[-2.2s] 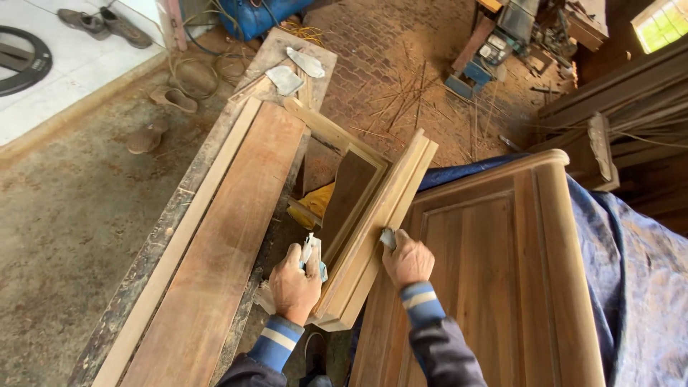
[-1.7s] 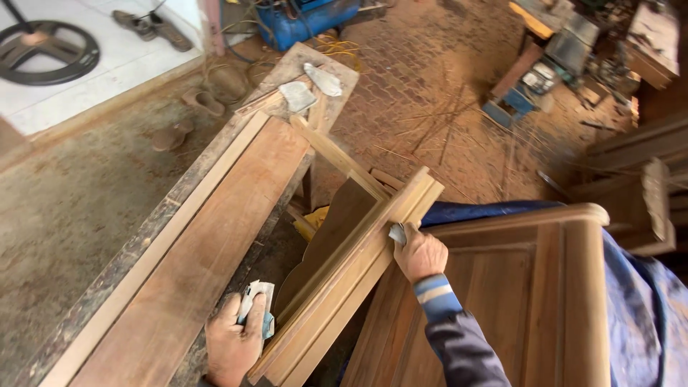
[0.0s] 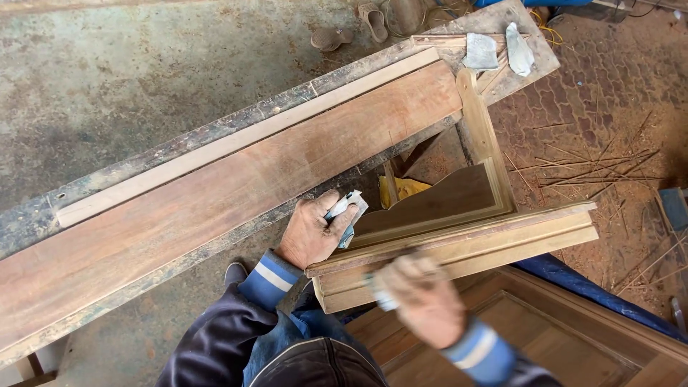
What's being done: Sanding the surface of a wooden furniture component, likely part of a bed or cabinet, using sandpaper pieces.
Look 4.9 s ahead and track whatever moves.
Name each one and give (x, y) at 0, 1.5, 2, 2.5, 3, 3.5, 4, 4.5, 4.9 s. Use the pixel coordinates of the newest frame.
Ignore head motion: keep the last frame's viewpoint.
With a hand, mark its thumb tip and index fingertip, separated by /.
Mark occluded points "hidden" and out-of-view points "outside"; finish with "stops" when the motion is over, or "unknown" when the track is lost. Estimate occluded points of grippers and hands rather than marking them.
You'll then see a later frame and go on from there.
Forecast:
folded blue-grey sandpaper piece: (382, 292) (482, 258) (589, 244) (574, 242) (485, 241) (511, 229) (553, 228) (544, 228) (502, 243)
folded white and blue sandpaper wad: (347, 215) (333, 217) (327, 219) (325, 221) (329, 215) stops
left hand: (356, 210)/(338, 218) (342, 212)/(338, 214) (336, 214)/(331, 217) (332, 215)/(328, 218) (335, 210)/(336, 206) stops
right hand: (344, 315)/(340, 311) (546, 248)/(544, 259) (596, 226)/(606, 222) (581, 240)/(590, 239) (489, 248)/(495, 236) (511, 238)/(518, 223) (552, 226)/(553, 230) (540, 230)/(541, 233) (496, 243)/(507, 242)

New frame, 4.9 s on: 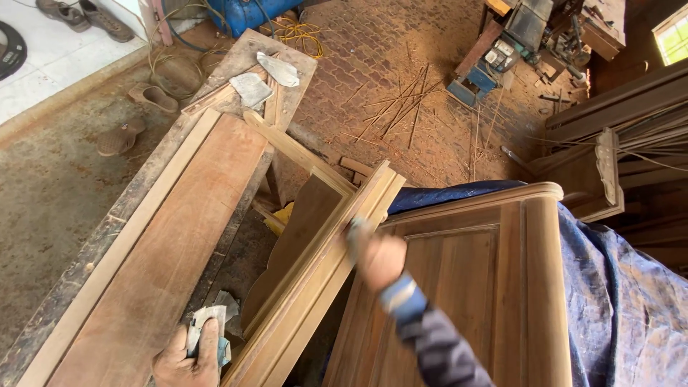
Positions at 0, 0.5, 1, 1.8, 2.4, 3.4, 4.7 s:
folded blue-grey sandpaper piece: (356, 233) (384, 198) (394, 177) (336, 260) (297, 319) (333, 265) (358, 241)
left hand: (212, 320)/(208, 323) (214, 321)/(212, 318) (213, 322)/(209, 325) (218, 319)/(209, 342) (216, 321)/(206, 339) (217, 321)/(207, 339) (218, 320)/(210, 336)
right hand: (352, 236)/(358, 230) (383, 193)/(386, 191) (395, 176)/(399, 169) (335, 261)/(338, 259) (302, 319)/(301, 307) (331, 267)/(335, 258) (356, 243)/(359, 242)

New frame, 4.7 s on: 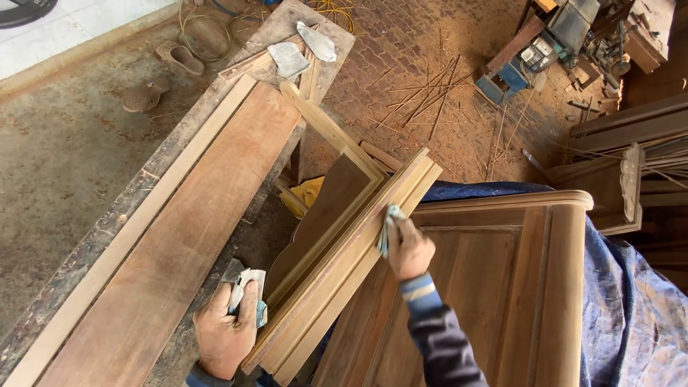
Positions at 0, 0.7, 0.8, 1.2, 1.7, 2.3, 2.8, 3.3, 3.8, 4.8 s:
folded blue-grey sandpaper piece: (389, 226) (395, 222) (383, 236) (403, 193) (375, 230) (342, 284) (349, 271) (351, 271) (358, 262) (349, 281)
right hand: (388, 227)/(390, 226) (399, 213)/(401, 204) (394, 224)/(396, 216) (407, 190)/(409, 184) (369, 232)/(378, 230) (337, 284)/(338, 277) (342, 278)/(345, 264) (345, 278)/(349, 266) (351, 274)/(356, 270) (372, 293)/(360, 277)

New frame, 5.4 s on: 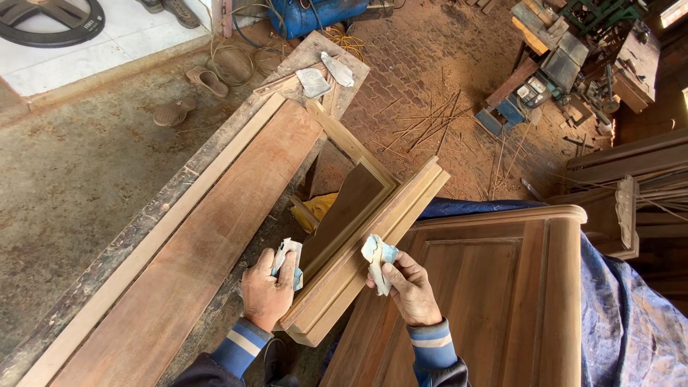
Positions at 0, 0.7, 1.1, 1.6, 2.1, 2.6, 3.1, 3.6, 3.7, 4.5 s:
folded blue-grey sandpaper piece: (378, 259) (357, 275) (351, 276) (347, 274) (326, 292) (307, 322) (301, 325) (322, 304) (362, 247) (315, 314)
right hand: (390, 264)/(381, 254) (375, 291)/(357, 264) (364, 282)/(357, 255) (348, 277)/(345, 263) (340, 290)/(341, 273) (323, 316)/(312, 306) (322, 324)/(304, 312) (328, 300)/(319, 302) (364, 255)/(362, 245) (336, 312)/(328, 295)

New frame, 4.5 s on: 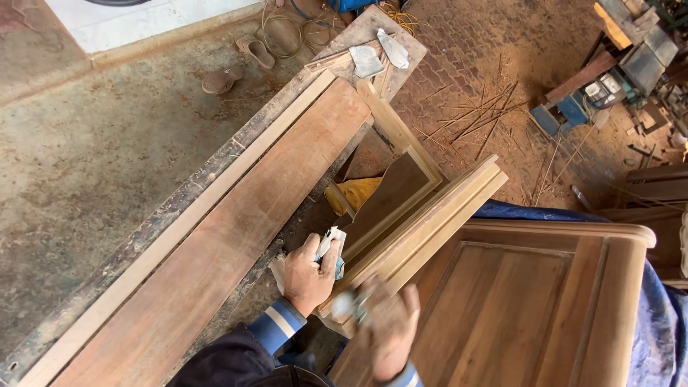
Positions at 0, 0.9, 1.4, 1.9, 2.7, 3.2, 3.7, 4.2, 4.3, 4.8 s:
folded blue-grey sandpaper piece: (349, 306) (396, 256) (444, 212) (438, 225) (448, 214) (478, 194) (433, 208) (456, 194) (483, 177) (392, 257)
folded white and blue sandpaper wad: (332, 249) (333, 245) (319, 250) (317, 255) (317, 252) (322, 253) (324, 253) (328, 252) stops
left hand: (336, 242)/(323, 254) (338, 239)/(327, 250) (322, 242)/(320, 241) (320, 247)/(319, 247) (321, 247)/(319, 250) (326, 247)/(327, 242) (328, 247)/(326, 253) (333, 245)/(327, 258) stops
right hand: (370, 308)/(365, 290) (401, 260)/(404, 250) (448, 220)/(447, 206) (445, 223)/(445, 226) (455, 216)/(463, 208) (479, 200)/(483, 189) (439, 209)/(439, 200) (460, 195)/(461, 184) (481, 178)/(483, 167) (390, 258)/(388, 255)

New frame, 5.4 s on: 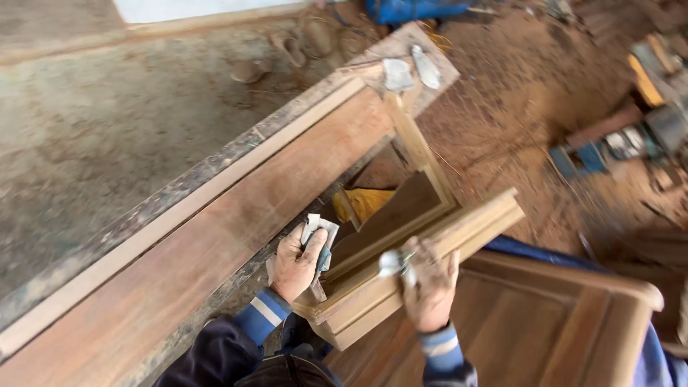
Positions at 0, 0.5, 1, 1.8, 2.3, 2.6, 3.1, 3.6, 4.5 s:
folded blue-grey sandpaper piece: (397, 264) (376, 267) (401, 249) (469, 199) (502, 187) (445, 239) (494, 216) (333, 322) (416, 251)
folded white and blue sandpaper wad: (318, 240) (320, 239) (320, 238) (314, 235) (314, 236) (313, 236) (321, 235) (325, 233) (302, 299)
left hand: (326, 233)/(333, 233) (326, 233)/(326, 243) (326, 230)/(324, 242) (319, 230)/(323, 230) (317, 229)/(321, 227) (320, 229)/(324, 229) (324, 227)/(329, 230) (330, 227)/(331, 236) (300, 310)/(302, 291)
right hand: (395, 270)/(392, 257) (373, 280)/(378, 260) (401, 259)/(405, 243) (471, 207)/(479, 197) (504, 188)/(505, 190) (450, 244)/(468, 239) (485, 218)/(490, 214) (348, 314)/(355, 297) (404, 248)/(404, 243)

